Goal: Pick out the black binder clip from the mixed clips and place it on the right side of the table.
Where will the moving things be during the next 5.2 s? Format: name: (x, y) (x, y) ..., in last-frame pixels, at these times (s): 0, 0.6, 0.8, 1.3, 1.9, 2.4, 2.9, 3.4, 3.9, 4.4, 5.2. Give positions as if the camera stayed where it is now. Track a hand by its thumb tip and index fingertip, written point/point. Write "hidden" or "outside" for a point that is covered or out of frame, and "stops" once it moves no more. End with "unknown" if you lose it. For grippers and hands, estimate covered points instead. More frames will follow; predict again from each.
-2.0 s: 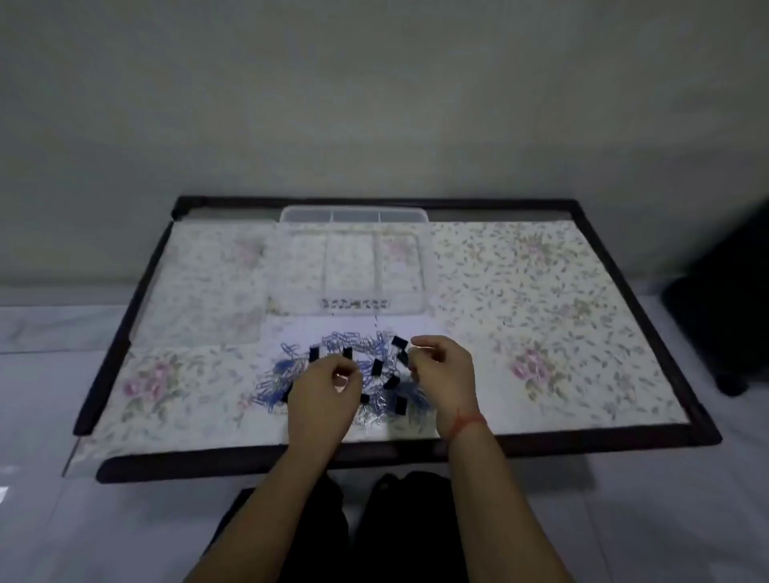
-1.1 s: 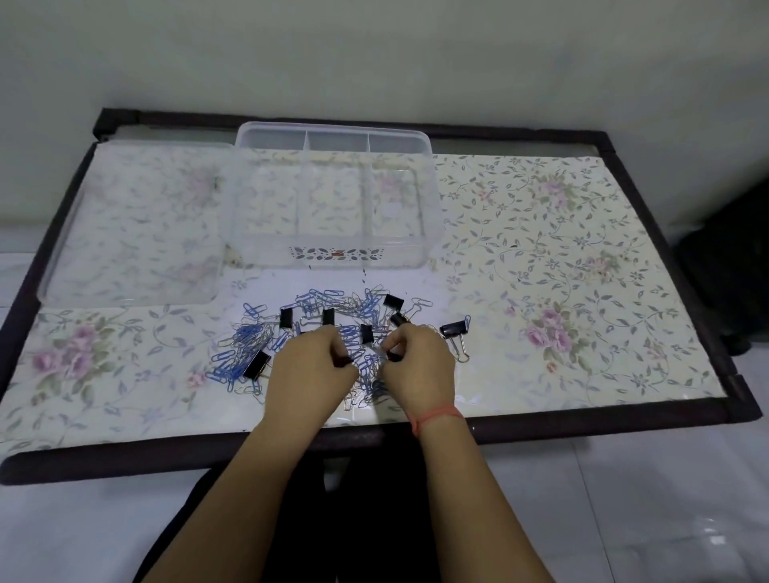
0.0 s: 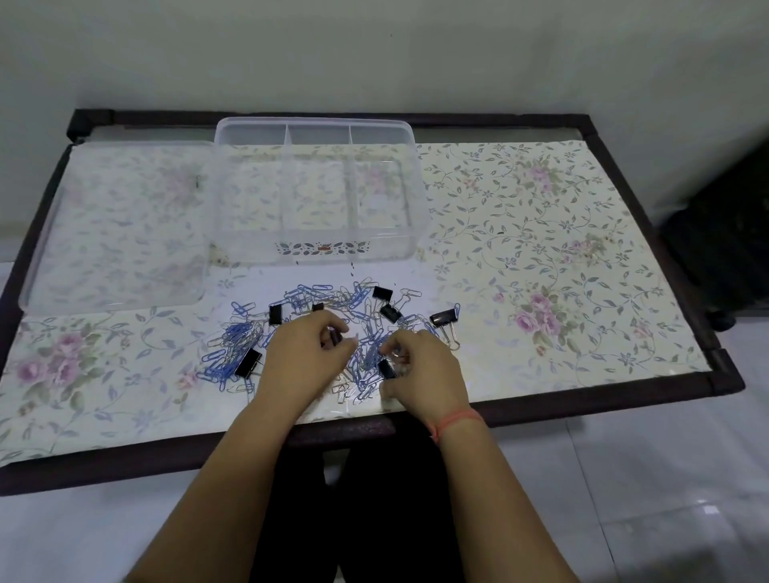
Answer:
black binder clip: (333, 337) hidden hidden hidden hidden (298, 337) stops
black binder clip: (390, 313) (390, 313) (390, 313) (390, 313) (390, 313) (396, 314) (398, 318) (395, 317) (378, 304) (440, 301) (556, 309)
black binder clip: (443, 317) (443, 317) (443, 317) (443, 317) (443, 317) (443, 317) (444, 317) (467, 294) (470, 314) (529, 316) (570, 329)
black binder clip: (387, 368) (396, 360) (396, 362) (414, 347) hidden hidden hidden (469, 322) (459, 331) (519, 325) hidden
black binder clip: hidden hidden hidden (392, 361) (414, 348) hidden hidden hidden hidden hidden hidden
left hand: (352, 333)/(350, 324) (341, 314)/(335, 338) (359, 327)/(349, 336) (348, 318)/(358, 316) (354, 315)/(356, 321) (403, 316)/(395, 306) (394, 314)/(390, 306) (403, 314)/(393, 301) (370, 291)/(390, 315) (431, 294)/(460, 307) (549, 293)/(548, 299)
right hand: (392, 384)/(377, 353) (401, 368)/(397, 342) (396, 371)/(395, 351) (411, 360)/(407, 338) (411, 331)/(406, 342) (457, 297)/(457, 324) (429, 312)/(450, 309) (473, 289)/(455, 299) (479, 285)/(456, 306) (539, 289)/(525, 289) (610, 315)/(593, 303)

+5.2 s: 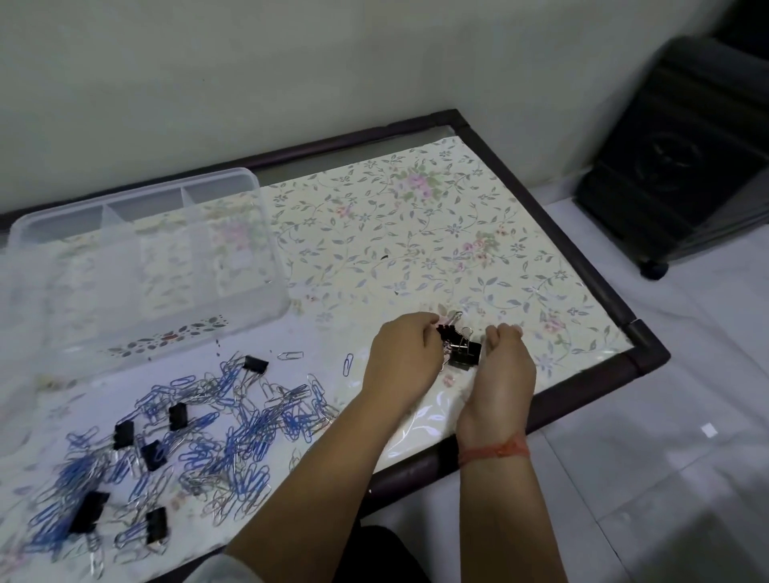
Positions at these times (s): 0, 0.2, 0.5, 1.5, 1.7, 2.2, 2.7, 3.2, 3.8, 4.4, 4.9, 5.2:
black binder clip: (89, 512) (89, 512) (89, 512) hidden hidden hidden hidden hidden (86, 513) (100, 504) (1, 542) outside
black binder clip: (124, 434) (124, 434) (124, 434) (158, 397) (108, 441) (63, 471) hidden hidden hidden hidden hidden hidden
black binder clip: (178, 416) (178, 416) (178, 416) (178, 416) (178, 416) (178, 416) (141, 429) (47, 473) hidden hidden hidden hidden
black binder clip: (154, 456) (154, 456) (154, 456) (154, 456) (154, 456) (155, 453) (200, 421) (179, 433) hidden hidden hidden hidden
black binder clip: (255, 364) (255, 364) (255, 364) (235, 376) (216, 389) hidden hidden hidden hidden hidden hidden hidden
black binder clip: (156, 525) (156, 525) (156, 525) (156, 525) (156, 525) (156, 525) (156, 525) (156, 525) (163, 515) (177, 465) (180, 453) (83, 481)
left hand: (429, 320)/(440, 322) (386, 330)/(393, 316) (223, 398)/(226, 389) (165, 390)/(140, 393) (85, 396)/(82, 403) (58, 450)/(60, 466) (122, 442)/(121, 411) (11, 444)/(14, 459) (62, 553)/(75, 485) (82, 527)/(102, 465) (24, 511)/(52, 500) outside
right hand: (504, 325)/(482, 316) (464, 335)/(452, 316) (305, 379)/(295, 362) (217, 354)/(211, 352) (192, 341)/(180, 367) (154, 462)/(138, 436) (161, 399)/(151, 394) (147, 379)/(150, 422) (154, 547)/(145, 510) (146, 495)/(152, 475) (161, 436)/(132, 459) (60, 448)/(33, 488)

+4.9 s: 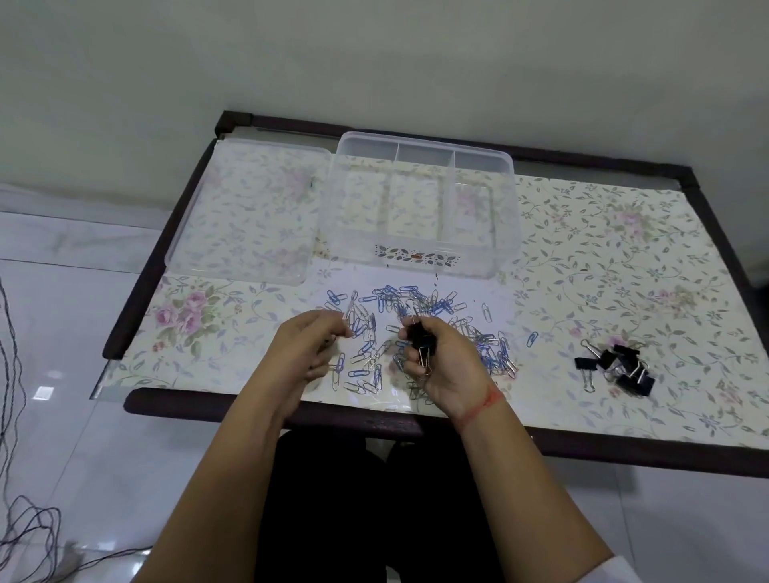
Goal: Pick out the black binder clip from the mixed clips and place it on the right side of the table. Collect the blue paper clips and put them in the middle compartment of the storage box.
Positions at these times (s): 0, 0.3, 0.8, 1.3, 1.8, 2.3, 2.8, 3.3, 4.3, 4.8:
black binder clip: (298, 335) (271, 328) hidden hidden hidden hidden hidden hidden hidden hidden
black binder clip: (421, 338) (360, 324) (249, 323) hidden hidden hidden hidden hidden hidden hidden
bunch of blue paper clips: (408, 315) (408, 315) (408, 315) (408, 315) (385, 335) (391, 335) (409, 339) (399, 338) (415, 324) (416, 328)
left hand: (347, 322)/(352, 325) (267, 311)/(291, 308) (196, 319)/(206, 309) (231, 314)/(234, 296) (285, 360)/(299, 337) (340, 354)/(365, 346) (359, 379)/(379, 361) (345, 379)/(358, 365) (387, 344)/(398, 331) (369, 312)/(375, 311)
right hand: (414, 321)/(403, 324) (357, 296)/(348, 311) (254, 310)/(245, 301) (305, 333)/(299, 325) (392, 346)/(392, 326) (378, 361)/(392, 333) (418, 405)/(459, 348) (403, 392)/(426, 339) (496, 365)/(522, 351) (517, 336)/(524, 325)

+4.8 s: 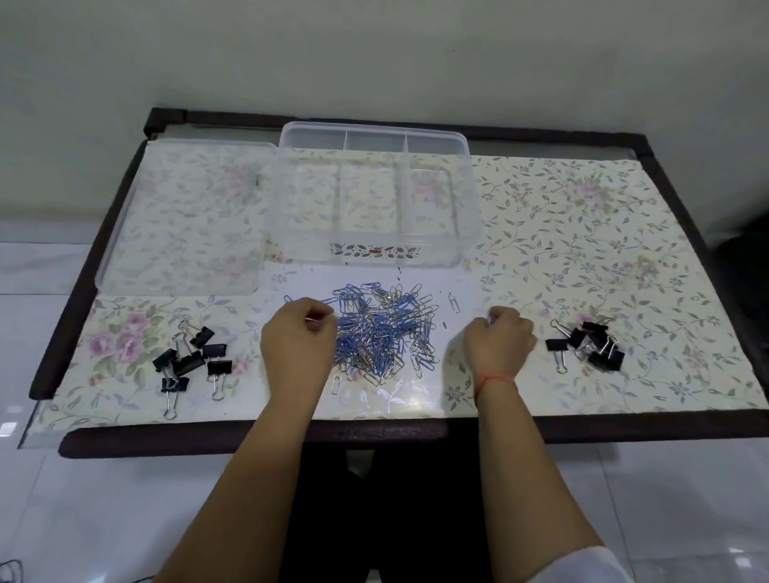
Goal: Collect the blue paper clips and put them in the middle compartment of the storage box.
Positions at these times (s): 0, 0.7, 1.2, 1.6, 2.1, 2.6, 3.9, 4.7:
bunch of blue paper clips: (376, 331) (362, 327) (355, 323) (352, 348) (362, 354) (368, 350) (364, 334) (371, 301)
left hand: (327, 316)/(334, 315) (300, 307)/(321, 297) (317, 303)/(345, 284) (310, 320)/(338, 316) (298, 405)/(300, 364) (321, 375)/(328, 352) (357, 351)/(364, 313) (354, 310)/(371, 286)
right hand: (486, 324)/(493, 311) (418, 292)/(409, 280) (384, 292)/(364, 288) (382, 316)/(359, 320) (405, 386)/(419, 329) (400, 382)/(408, 324) (378, 348)/(362, 329) (389, 316)/(365, 293)

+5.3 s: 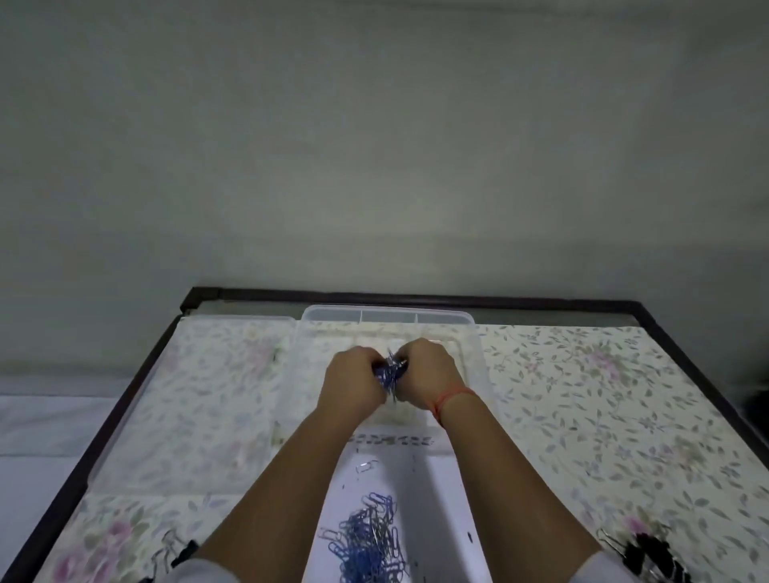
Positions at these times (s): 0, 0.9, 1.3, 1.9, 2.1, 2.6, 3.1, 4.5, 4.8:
bunch of blue paper clips: (388, 370) (385, 405) stops
bunch of blue paper clips: (367, 543) (367, 543) (377, 557) (372, 536) (369, 530) (376, 521) (392, 364) (385, 406) (385, 406)
left hand: (381, 387)/(388, 374) (313, 524)/(325, 480) outside/(348, 503) (359, 562)/(365, 534) (350, 566)/(364, 543) (361, 570)/(371, 539) (384, 392)/(386, 367) outside/(326, 540) (327, 580)/(354, 524)
right hand: (403, 380)/(397, 372) (380, 503)/(369, 459) outside/(393, 515) (380, 571)/(374, 547) (389, 567)/(381, 563) (394, 564)/(378, 554) (408, 385)/(395, 371) outside/(376, 550) outside/(382, 562)

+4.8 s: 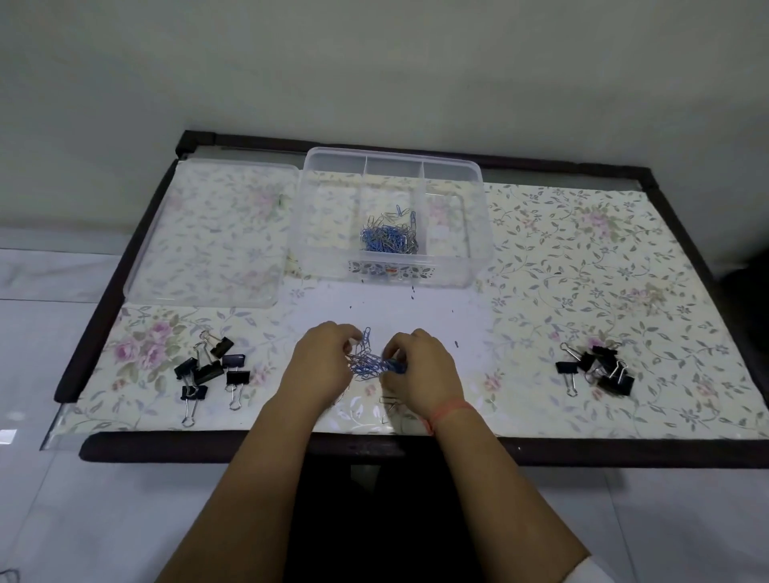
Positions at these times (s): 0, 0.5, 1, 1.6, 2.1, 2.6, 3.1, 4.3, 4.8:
small bunch of blue paper clips: (362, 363) (374, 359) (372, 363) (363, 343) (350, 357) (333, 366) hidden hidden (353, 354)
small bunch of blue paper clips: (390, 365) (393, 365) (392, 365) (416, 350) (434, 355) (442, 386) (438, 377) (416, 387) (426, 369)
left hand: (339, 366)/(360, 332) (358, 359)/(374, 341) (358, 358)/(366, 349) (361, 357)/(367, 342) (346, 338)/(361, 341) (355, 379)/(348, 366) (351, 392)/(350, 395) (360, 392)/(361, 399) (360, 358)/(369, 344)
right hand: (387, 374)/(383, 356) (394, 368)/(389, 359) (401, 365)/(396, 353) (402, 353)/(407, 351) (434, 316)/(428, 339) (416, 410)/(424, 388) (414, 379)/(414, 388) (400, 399)/(399, 389) (409, 346)/(405, 335)

